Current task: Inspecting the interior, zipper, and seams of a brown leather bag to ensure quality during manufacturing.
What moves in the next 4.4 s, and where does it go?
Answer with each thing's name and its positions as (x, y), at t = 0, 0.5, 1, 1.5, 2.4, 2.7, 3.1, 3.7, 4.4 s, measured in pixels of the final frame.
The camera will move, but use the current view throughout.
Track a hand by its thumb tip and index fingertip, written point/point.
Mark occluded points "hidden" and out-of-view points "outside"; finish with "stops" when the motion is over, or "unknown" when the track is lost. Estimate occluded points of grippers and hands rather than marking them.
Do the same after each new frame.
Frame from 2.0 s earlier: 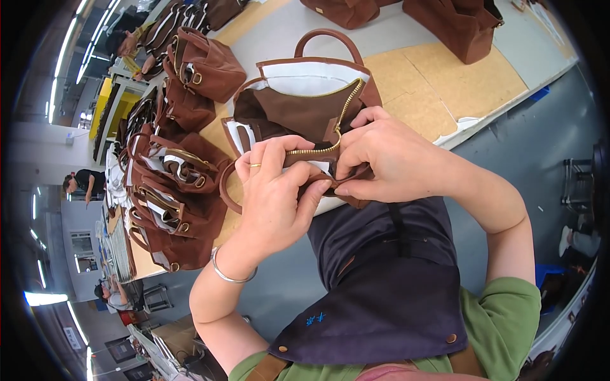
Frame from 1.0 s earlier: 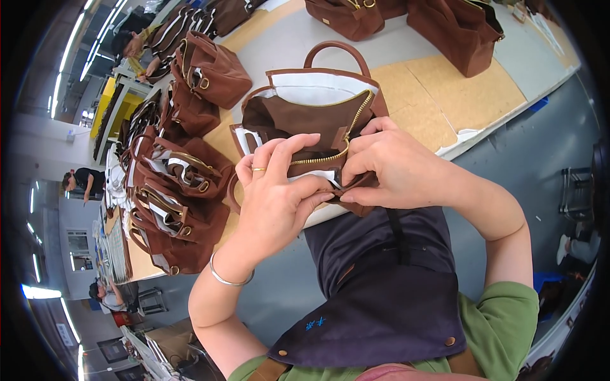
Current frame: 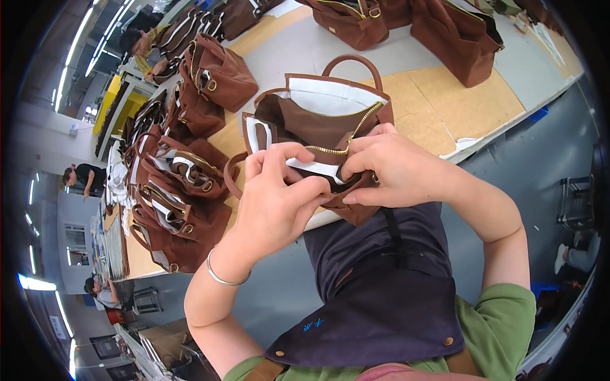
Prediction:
left hand: (321, 198)/(313, 195) (319, 203)/(315, 198) (327, 204)/(320, 198) (329, 198)/(321, 192) (327, 197)/(321, 189) (321, 187)/(312, 184) (322, 189)/(311, 184) (328, 189)/(317, 186) (332, 177)/(320, 175)
right hand: (355, 202)/(352, 183) (350, 209)/(345, 192) (353, 207)/(351, 196) (348, 208)/(353, 198) (347, 201)/(352, 195) (350, 199)/(354, 193) (346, 198)/(356, 193) (361, 173)/(359, 162) (360, 171)/(356, 166)

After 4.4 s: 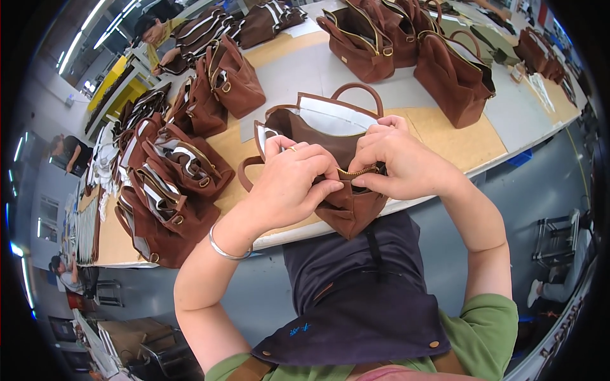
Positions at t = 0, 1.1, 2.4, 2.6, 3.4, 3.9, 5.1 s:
left hand: (335, 187)/(325, 184) (333, 184)/(326, 183) (335, 184)/(326, 180) (326, 188)/(329, 169) (334, 183)/(344, 169) (352, 186)/(346, 179) (343, 209)/(336, 201)
right hand: (360, 185)/(357, 180) (357, 181)/(356, 178) (353, 185)/(354, 179) (354, 187)/(354, 180) (374, 175)/(375, 168) (370, 183)/(368, 176) (350, 219)/(360, 212)

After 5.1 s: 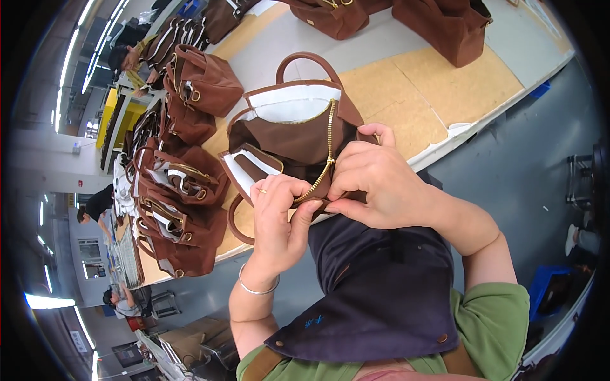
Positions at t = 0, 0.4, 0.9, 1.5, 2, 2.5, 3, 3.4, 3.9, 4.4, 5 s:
brown leather handbag with white lining: (297, 145) (298, 145) (296, 147) (296, 148) (294, 151) (293, 150) (273, 166) (273, 168) (263, 169) (266, 167) (263, 172)
left hand: (322, 203)/(311, 196) (323, 205)/(309, 200) (319, 204)/(305, 202) (313, 208)/(302, 207) (314, 217)/(305, 211) (325, 205)/(316, 203) (288, 226)/(278, 220) (297, 210)/(291, 205) (282, 203)/(278, 196) (292, 209)/(286, 198) (283, 223)/(278, 215)
right hand: (333, 211)/(343, 201) (329, 210)/(337, 199) (324, 219)/(335, 210) (323, 220)/(332, 210) (326, 222)/(334, 217) (341, 212)/(342, 196) (333, 202)/(311, 187) (331, 189)/(323, 180) (314, 187)/(310, 177) (318, 182)/(316, 176) (319, 196)/(311, 194)

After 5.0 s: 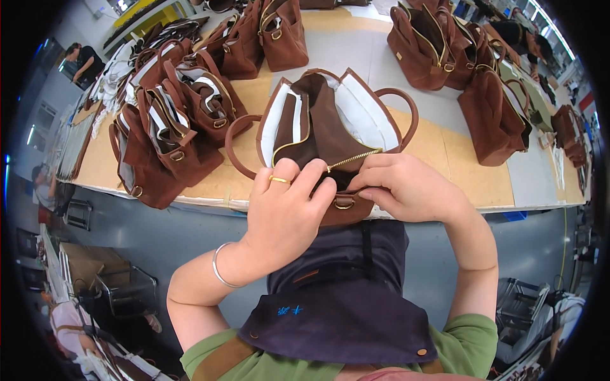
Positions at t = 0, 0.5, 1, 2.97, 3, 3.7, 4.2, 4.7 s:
brown leather handbag with white lining: (329, 143) (329, 144) (331, 140) (355, 136) (358, 140) (354, 152) (365, 143) (369, 142)
left hand: (318, 200)/(319, 190) (329, 202)/(339, 189) (335, 178)/(342, 168) (318, 54)/(341, 49) (325, 42)/(344, 38) (333, 228)/(320, 205) (344, 204)/(339, 173) (360, 218)/(344, 202)
right hand: (367, 194)/(357, 188) (366, 199)/(356, 191) (366, 176)/(359, 172) (356, 259)/(325, 216) (350, 277)/(313, 233) (411, 110)/(401, 102) (433, 193)/(433, 180) (390, 181)/(378, 174)

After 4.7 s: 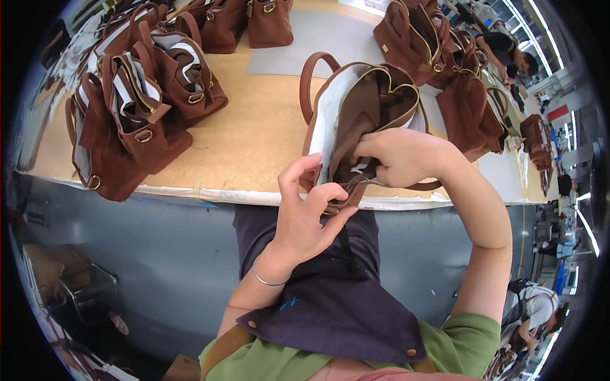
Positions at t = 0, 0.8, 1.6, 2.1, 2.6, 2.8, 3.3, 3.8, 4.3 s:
brown leather handbag with white lining: (364, 130) (354, 121) (375, 130) (371, 129) stops
left hand: (352, 209)/(340, 192) (332, 182)/(337, 176) (351, 190)/(358, 174) (356, 180)/(352, 175) (357, 175)/(352, 169) (359, 172)/(349, 168) stops
right hand: (381, 171)/(367, 163) (350, 133)/(353, 118) (396, 140)/(391, 127) (386, 152)/(379, 145) (387, 163)/(379, 156) (384, 165)/(375, 160) stops

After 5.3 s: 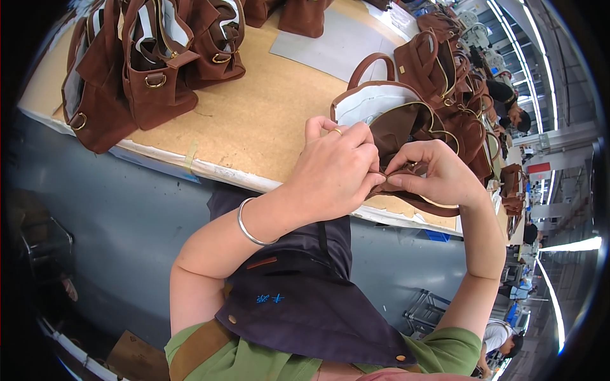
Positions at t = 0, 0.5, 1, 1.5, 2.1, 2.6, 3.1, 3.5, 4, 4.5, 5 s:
left hand: (376, 178)/(366, 174) (374, 182)/(368, 175) (385, 182)/(384, 174) (384, 175)/(379, 173) (385, 172)/(385, 157) (383, 173)/(380, 167) (382, 171)/(378, 165) (380, 168)/(375, 165) (375, 180)/(367, 171) (347, 165)/(359, 155) (345, 117)/(346, 120)
right hand: (391, 183)/(387, 176) (393, 183)/(391, 174) (406, 176)/(397, 165) (401, 173)/(396, 164) (405, 172)/(401, 160) (400, 179)/(406, 166) (398, 174)/(403, 170) (398, 176)/(400, 167) (399, 176)/(399, 166) (386, 185)/(389, 176) (415, 171)/(427, 165)

